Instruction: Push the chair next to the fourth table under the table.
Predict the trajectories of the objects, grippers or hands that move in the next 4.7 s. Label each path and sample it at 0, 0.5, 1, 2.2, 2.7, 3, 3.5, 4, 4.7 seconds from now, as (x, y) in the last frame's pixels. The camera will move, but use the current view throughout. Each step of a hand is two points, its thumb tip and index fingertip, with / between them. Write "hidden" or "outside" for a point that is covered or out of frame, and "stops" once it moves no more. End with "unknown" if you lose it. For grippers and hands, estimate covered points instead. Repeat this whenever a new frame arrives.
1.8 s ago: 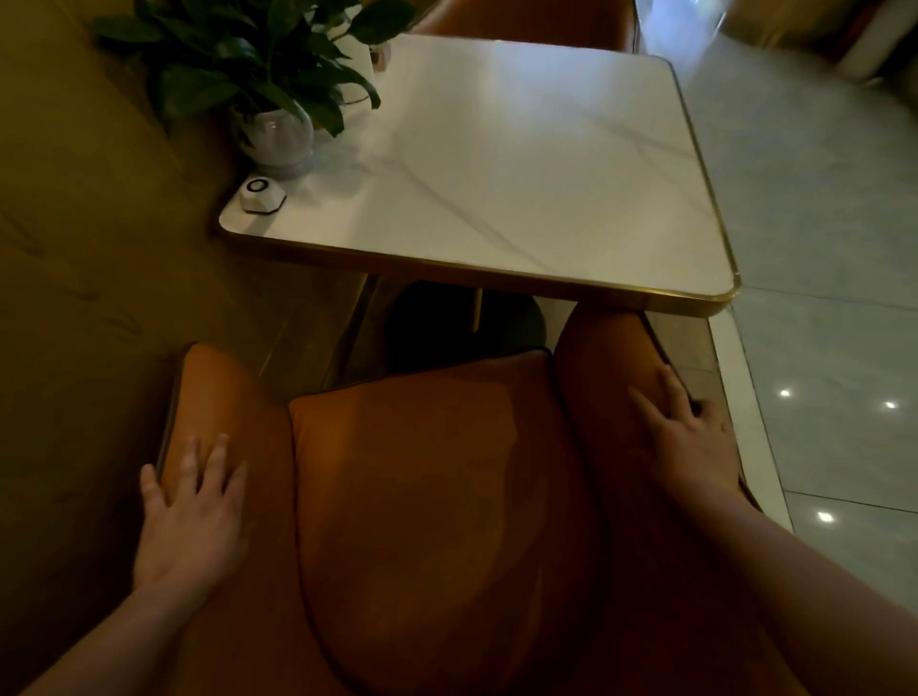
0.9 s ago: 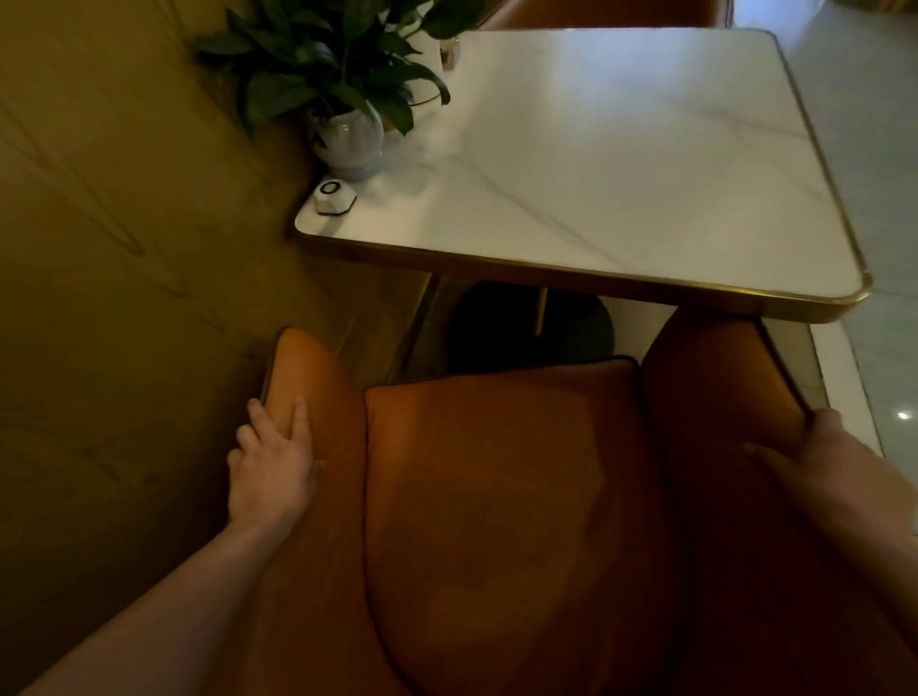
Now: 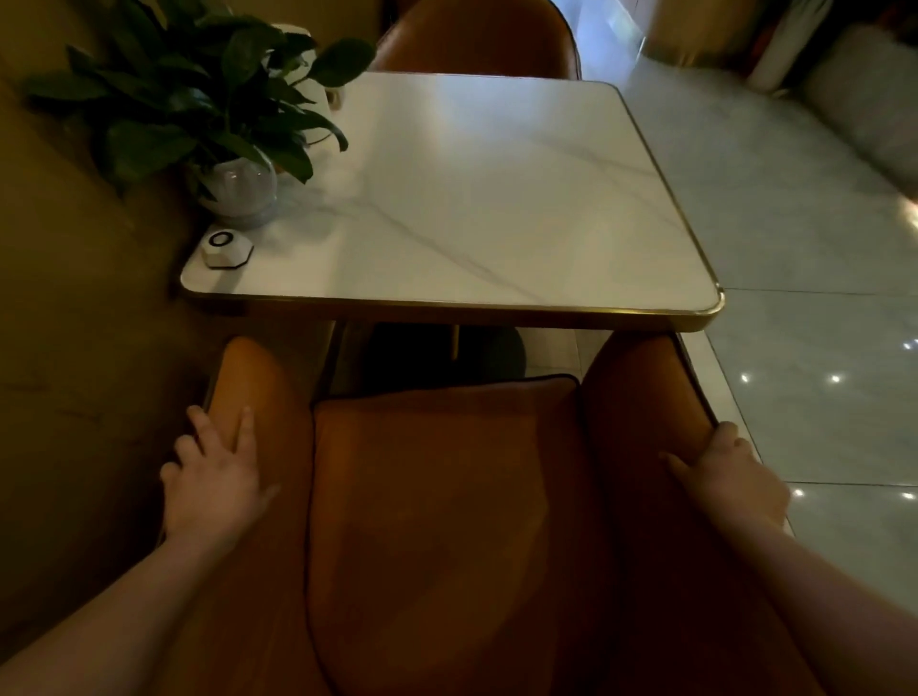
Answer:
orange leather armchair: (459, 552) (449, 517) (436, 556) hidden hidden hidden (427, 573) (435, 559) (437, 554)
left hand: (275, 485)/(235, 409) (268, 445)/(242, 375) (289, 503)/(272, 443) unknown
right hand: (664, 456)/(719, 449) (650, 452)/(705, 450) (617, 511)/(658, 452) unknown

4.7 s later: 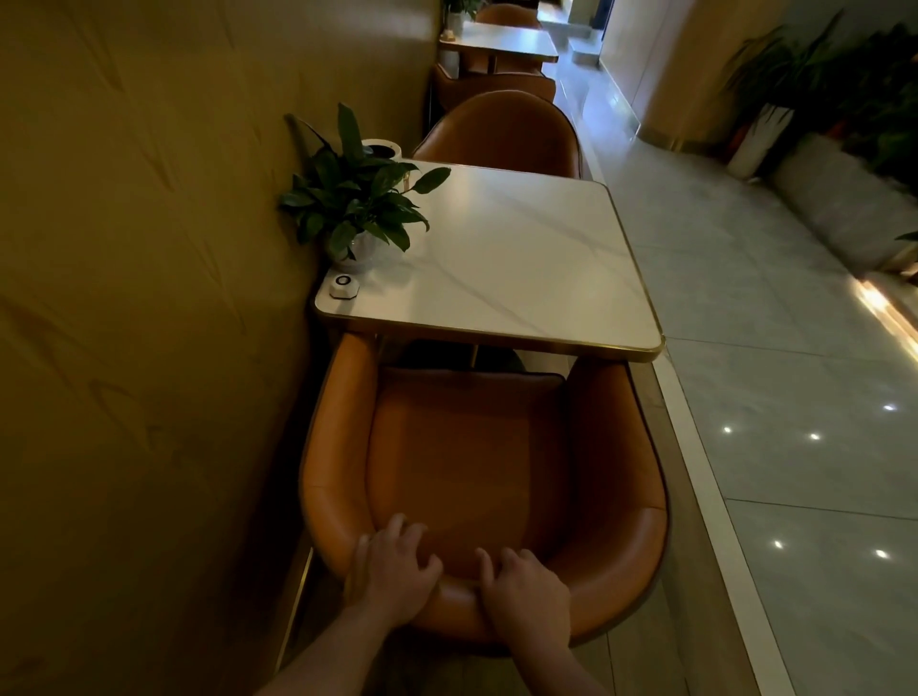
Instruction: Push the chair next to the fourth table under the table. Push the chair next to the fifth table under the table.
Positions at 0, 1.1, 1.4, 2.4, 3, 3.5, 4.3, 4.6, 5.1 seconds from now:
orange leather armchair: (473, 488) (469, 490) (469, 488) (484, 470) stops
left hand: (438, 550)/(427, 522) (418, 550)/(406, 524) (419, 553)/(408, 527) (436, 524)/(422, 485) (523, 415)/(493, 359) (592, 373)/(558, 313) (821, 303)/(786, 249) (824, 266)/(790, 219) (803, 170)/(772, 134)
right hand: (477, 549)/(495, 576) (459, 553)/(477, 576) (463, 553)/(478, 576) (471, 536)/(487, 539) (584, 429)/(591, 406) (634, 371)/(641, 351) (860, 301)/(838, 280) (865, 253)/(847, 236) (834, 164)/(816, 159)

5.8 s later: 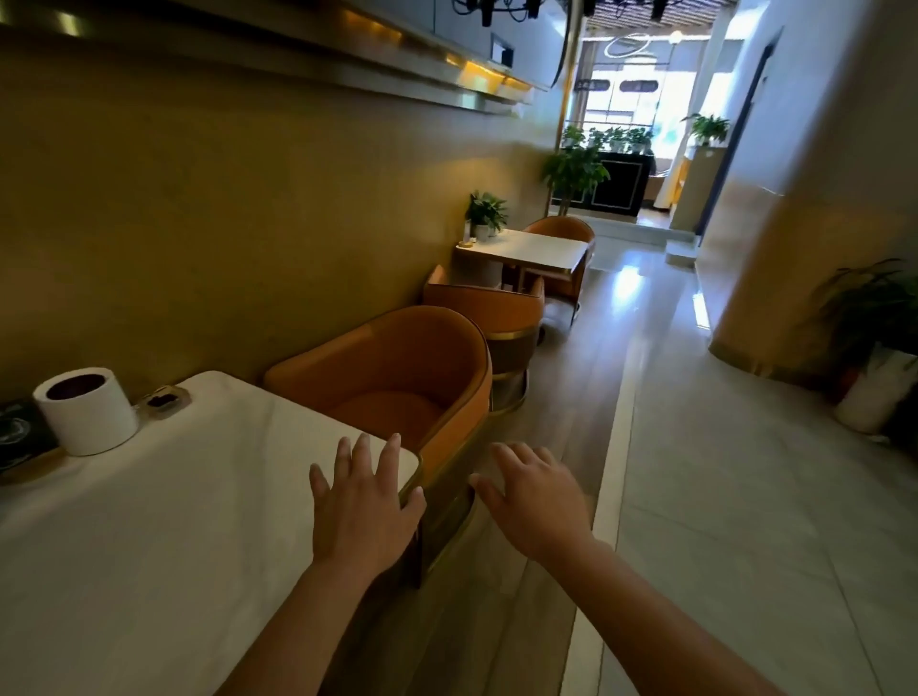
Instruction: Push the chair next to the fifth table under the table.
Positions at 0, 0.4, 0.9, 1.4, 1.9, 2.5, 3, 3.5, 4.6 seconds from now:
orange leather armchair: (394, 402) (394, 402) (394, 402) (394, 402) (394, 402) (394, 402) (394, 402) (411, 391) (384, 404)
left hand: (423, 479)/(393, 426) (452, 382)/(427, 351) (481, 329)/(459, 308) (488, 309)/(464, 295) (455, 296)/(433, 288) (455, 301)/(437, 299) (466, 321)/(455, 334) (466, 330)/(456, 350) (435, 331)/(424, 345)
right hand: (474, 470)/(487, 445) (497, 375)/(499, 360) (517, 316)/(514, 310) (509, 290)/(500, 285) (470, 285)/(461, 284) (449, 299)/(439, 302) (447, 312)/(440, 321) (446, 318)/(437, 327) (415, 320)/(404, 326)

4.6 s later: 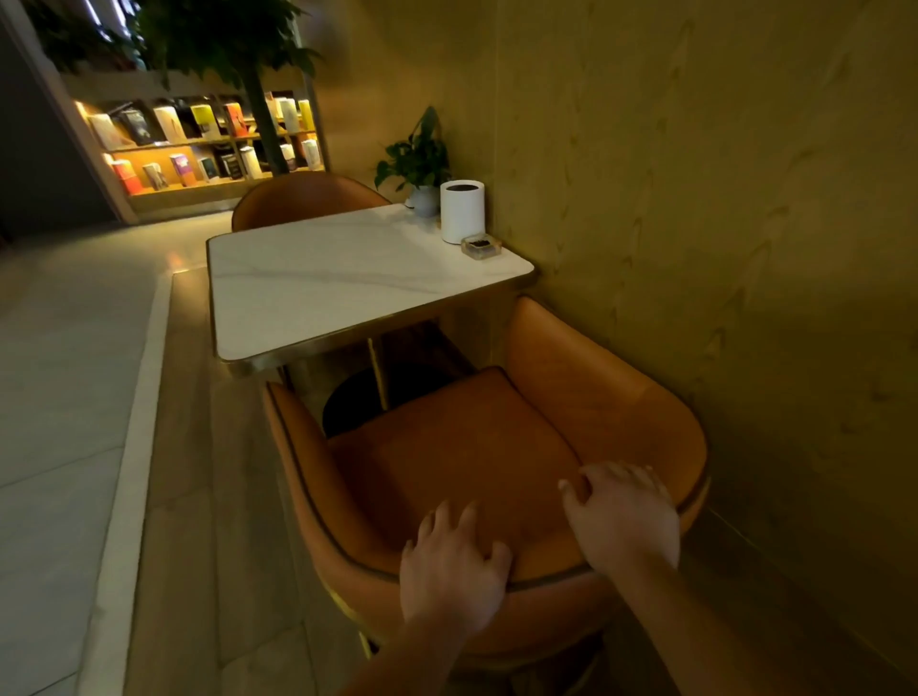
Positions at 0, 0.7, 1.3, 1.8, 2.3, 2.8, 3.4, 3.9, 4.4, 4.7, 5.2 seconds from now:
orange leather armchair: (473, 474) (483, 439) (484, 437) (486, 432) (481, 423) (480, 416) (472, 421) (474, 408) (474, 399) stops
left hand: (505, 530)/(476, 492) (507, 467)/(482, 443) (509, 476)/(498, 474) (485, 466)/(469, 467) (393, 430)/(369, 407) (389, 446)/(348, 416) (373, 450)/(335, 408) (371, 441)/(336, 405) (372, 437)/(338, 407) (388, 399)/(356, 371) (427, 323)/(391, 291)
right hand: (565, 476)/(582, 473) (550, 418)/(567, 425) (556, 444)/(570, 450) (567, 423)/(579, 436) (585, 344)/(577, 326) (572, 351)/(564, 322) (565, 360)/(557, 323) (565, 358)/(557, 322) (562, 352)/(558, 324) (528, 350)/(528, 318) (516, 297)/(513, 266)

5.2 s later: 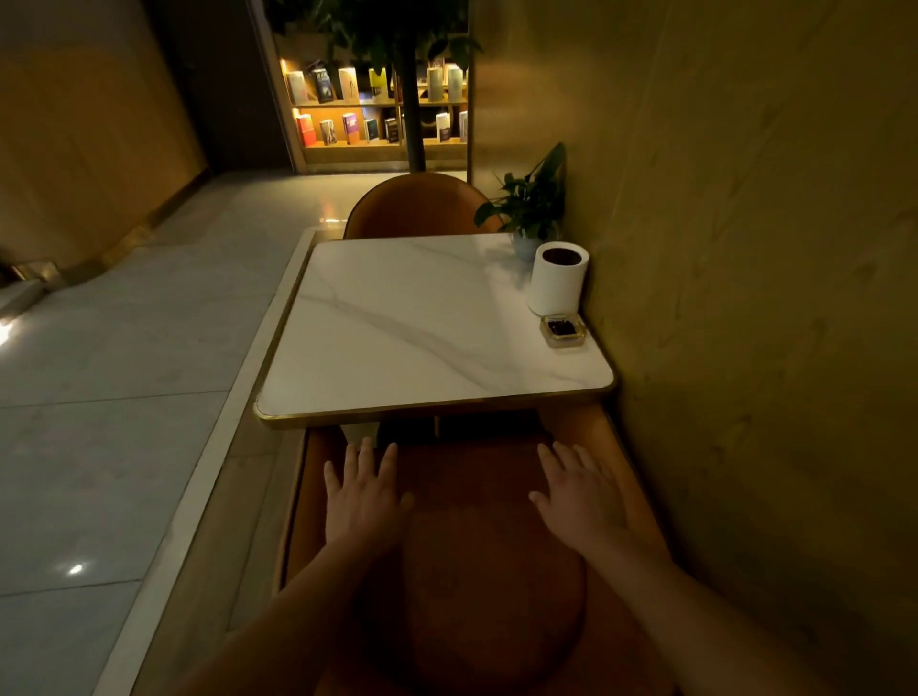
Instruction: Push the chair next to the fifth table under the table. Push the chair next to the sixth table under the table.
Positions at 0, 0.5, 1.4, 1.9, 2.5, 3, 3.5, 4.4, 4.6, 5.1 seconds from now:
left hand: (412, 487)/(389, 434) (402, 505)/(386, 431) outside outside unknown
right hand: (527, 483)/(542, 434) (482, 511)/(521, 453) outside unknown

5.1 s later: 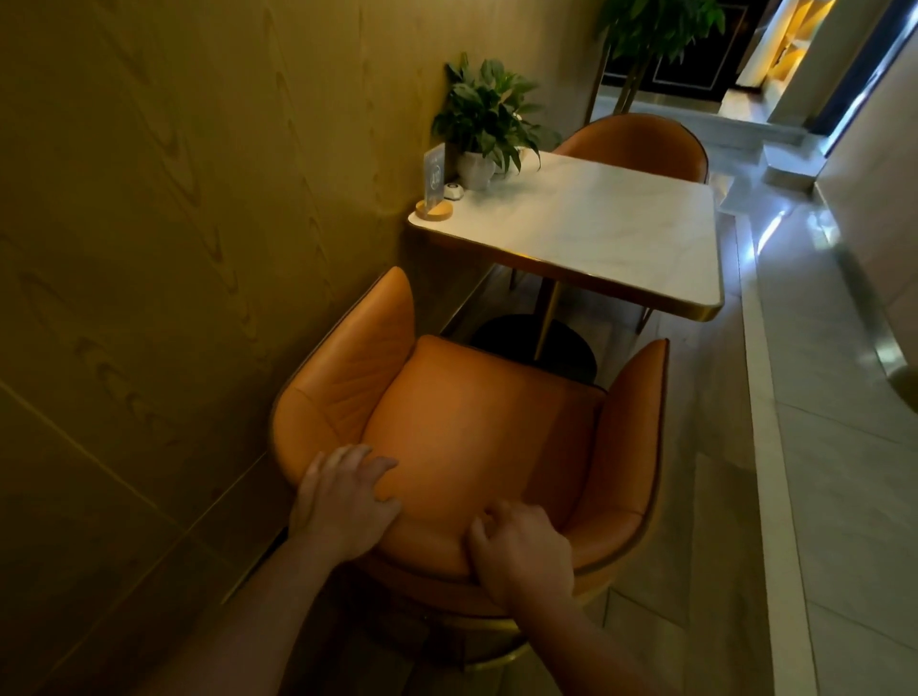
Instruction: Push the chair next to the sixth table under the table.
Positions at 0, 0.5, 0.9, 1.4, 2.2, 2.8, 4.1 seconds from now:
orange quilted leather armchair: (473, 445) (472, 425) (474, 396) (469, 383) (467, 363) (466, 354) (453, 323)
left hand: (400, 489)/(394, 448) (399, 454)/(392, 419) (402, 436)/(393, 403) (400, 418)/(392, 390) (401, 398)/(395, 373) (402, 390)/(396, 368) (417, 365)/(411, 345)
right hand: (477, 511)/(486, 531) (467, 476)/(485, 442) (467, 458)/(482, 433) (461, 436)/(476, 434) (460, 414)/(473, 414) (452, 404)/(470, 397) (467, 378)/(483, 374)

